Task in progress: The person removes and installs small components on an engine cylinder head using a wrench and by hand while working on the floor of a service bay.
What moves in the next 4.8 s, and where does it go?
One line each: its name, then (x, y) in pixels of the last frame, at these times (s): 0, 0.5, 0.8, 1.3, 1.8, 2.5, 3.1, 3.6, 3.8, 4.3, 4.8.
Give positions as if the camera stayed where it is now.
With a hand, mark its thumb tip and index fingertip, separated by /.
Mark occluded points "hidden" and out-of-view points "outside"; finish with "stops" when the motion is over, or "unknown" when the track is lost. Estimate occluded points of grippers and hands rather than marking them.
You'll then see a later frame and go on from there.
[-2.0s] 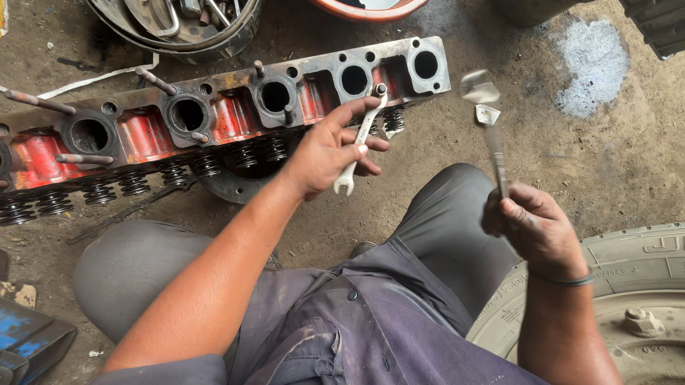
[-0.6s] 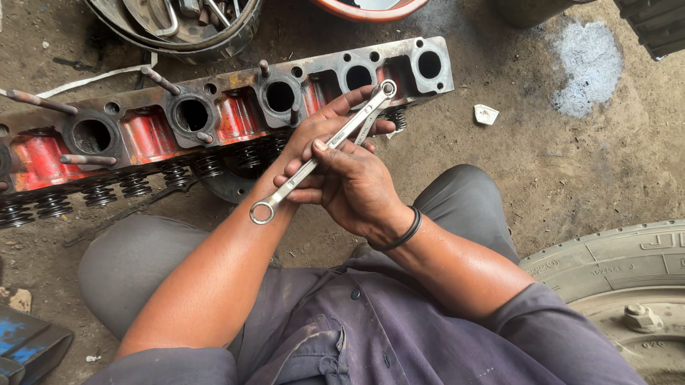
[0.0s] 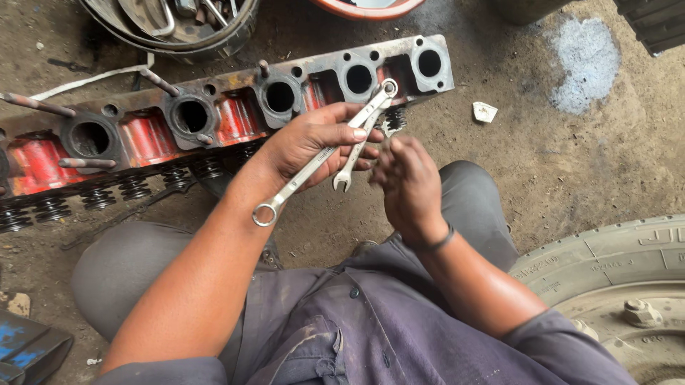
short open-end wrench: (359, 144) (354, 142) (363, 138) (369, 137) (373, 138) (369, 141) (373, 136) (376, 134) (375, 133) (376, 124) (381, 131)
long double ring wrench: (326, 152) (327, 144) (324, 143) (332, 141) (335, 141) (333, 141) (338, 140) (340, 146) (340, 147) (354, 155) (365, 166)
left hand: (358, 131)/(374, 113) (354, 112)/(365, 115) (347, 116)/(365, 123) (329, 142)/(329, 161) (335, 147)/(300, 140) (333, 144)/(314, 128) (351, 162)/(333, 150) (357, 175)/(336, 156) (356, 178)/(338, 155) (379, 194)/(326, 127) (366, 151)/(343, 125)
right hand: (391, 141)/(377, 143) (371, 117)/(357, 117) (381, 104)/(368, 111) (391, 103)/(372, 107) (388, 106)/(343, 123) (389, 106)/(350, 122) (365, 108)/(341, 125) (377, 106)/(345, 131) (376, 106)/(345, 133) (365, 105)/(351, 149) (379, 113)/(355, 150)

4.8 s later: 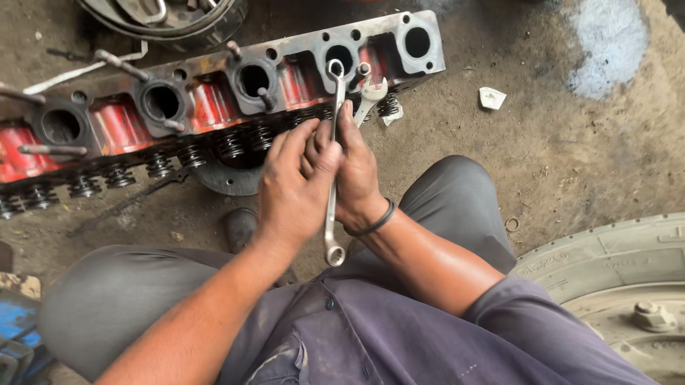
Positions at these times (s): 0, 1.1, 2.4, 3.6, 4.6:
short open-end wrench: (354, 126) (315, 127) (318, 115) stops
long double ring wrench: (335, 163) (312, 148) (312, 130) stops
small hex nut: (364, 70) (364, 70) (352, 77) hidden hidden
left hand: (334, 147)/(313, 121) (313, 80)/(326, 103) (337, 98)/(351, 76) (341, 100)/(349, 88) (340, 98)/(350, 86)
right hand: (352, 107)/(327, 146) (344, 126)/(364, 130) (339, 89)/(355, 75) (343, 91)/(350, 70) (342, 96)/(341, 71)

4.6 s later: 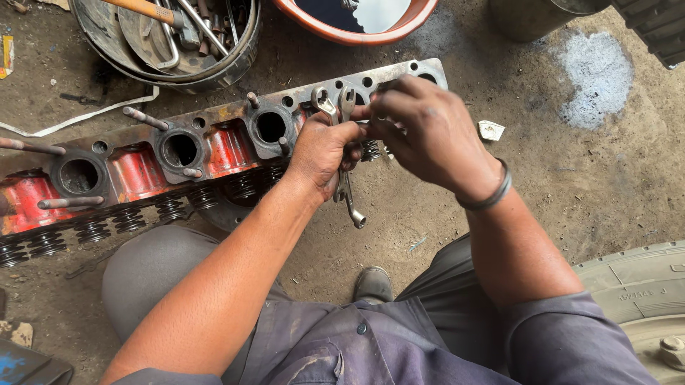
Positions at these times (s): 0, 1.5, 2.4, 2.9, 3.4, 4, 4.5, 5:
short open-end wrench: (344, 144) (342, 143) (326, 130) (325, 132) (330, 130) (330, 130) (335, 130) (354, 141)
long double ring wrench: (339, 158) (337, 156) (321, 150) (317, 151) (322, 149) (322, 148) (326, 148) (341, 157)
left hand: (361, 130)/(369, 118) (356, 108)/(368, 116) (347, 130)/(360, 113) (344, 131)/(358, 108) (349, 132)/(366, 99) (347, 131)/(365, 113) (355, 138)/(370, 97) (360, 141)/(377, 100)
right hand: (368, 129)/(367, 107) (359, 130)/(377, 102) (380, 123)/(409, 83) (386, 115)/(418, 89) (380, 131)/(406, 83) (390, 101)/(422, 49) (387, 115)/(411, 52) (373, 116)/(396, 54)

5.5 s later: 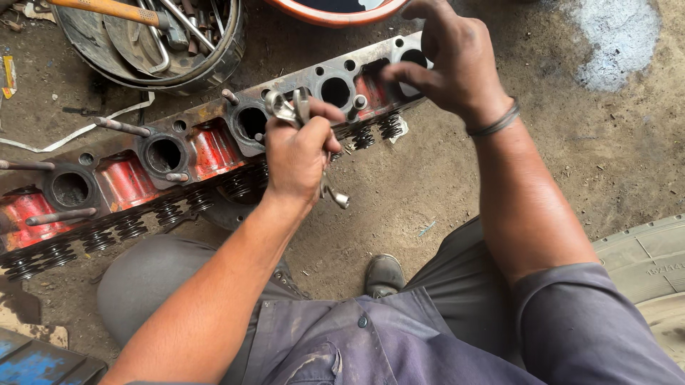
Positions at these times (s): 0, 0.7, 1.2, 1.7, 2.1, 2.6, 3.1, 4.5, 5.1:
short open-end wrench: (308, 130) (321, 133) (320, 130) (343, 130) (336, 128) (308, 129) (342, 132) (331, 131) (332, 130)
long double ring wrench: (307, 150) (320, 151) (315, 147) (335, 152) (328, 149) (308, 151) (333, 148) (327, 145) (326, 144)
left hand: (332, 124)/(340, 102) (340, 127)/(352, 90) (340, 127)/(346, 83) (347, 130)/(352, 87) (345, 130)/(351, 95) (332, 122)/(339, 90) (352, 128)/(359, 78) (348, 117)/(364, 88) (350, 117)/(365, 88)
right hand: (370, 90)/(392, 15) (366, 85)/(387, 18) (368, 101)/(388, 30) (362, 100)/(376, 32) (363, 99)/(383, 26) (378, 90)/(399, 17) (361, 115)/(375, 45) (363, 103)/(364, 82) (362, 106)/(361, 85)

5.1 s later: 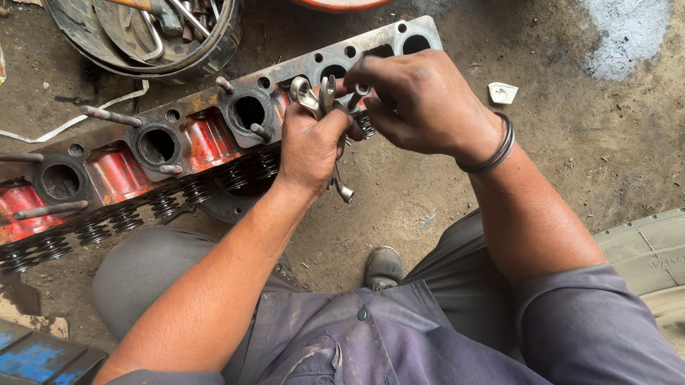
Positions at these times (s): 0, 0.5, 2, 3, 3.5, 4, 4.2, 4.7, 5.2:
short open-end wrench: (329, 126) (329, 128) (331, 131) outside outside outside outside outside outside
long double ring wrench: (323, 140) (325, 142) (321, 137) outside outside outside outside outside outside
left hand: (348, 113)/(362, 84) (349, 116)/(365, 86) (334, 140)/(343, 131) outside outside outside outside outside outside
right hand: (359, 102)/(359, 81) (354, 104)/(359, 86) (354, 76)/(351, 66) (442, 241)/(439, 254) (401, 209)/(401, 223) (271, 185)/(276, 185) (209, 172)/(224, 184) outside (192, 152)/(141, 170)

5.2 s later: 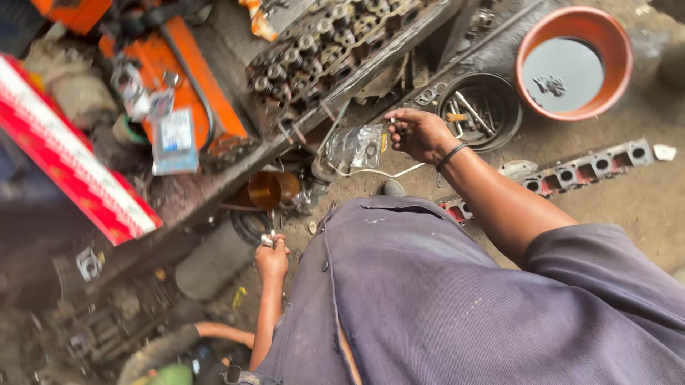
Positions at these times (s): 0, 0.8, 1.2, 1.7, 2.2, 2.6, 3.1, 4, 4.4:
short open-end wrench: (273, 240) (365, 40) hidden hidden hidden hidden hidden hidden hidden
long double ring wrench: (268, 244) (354, 39) (360, 44) (363, 47) (360, 45) (356, 45) stops
left hand: (281, 239)/(285, 238) (367, 40)/(364, 39) (374, 47)/(376, 46) (379, 51)/(379, 48) (380, 57)/(379, 55) (379, 58)/(376, 56) stops
right hand: (398, 114)/(391, 118) (448, 80)/(445, 82) (392, 82)/(391, 80) (381, 77)/(382, 76) (392, 72)/(381, 80) (404, 69)/(385, 75) (402, 65)/(384, 74) (398, 63)/(380, 78) (397, 62)/(381, 76)

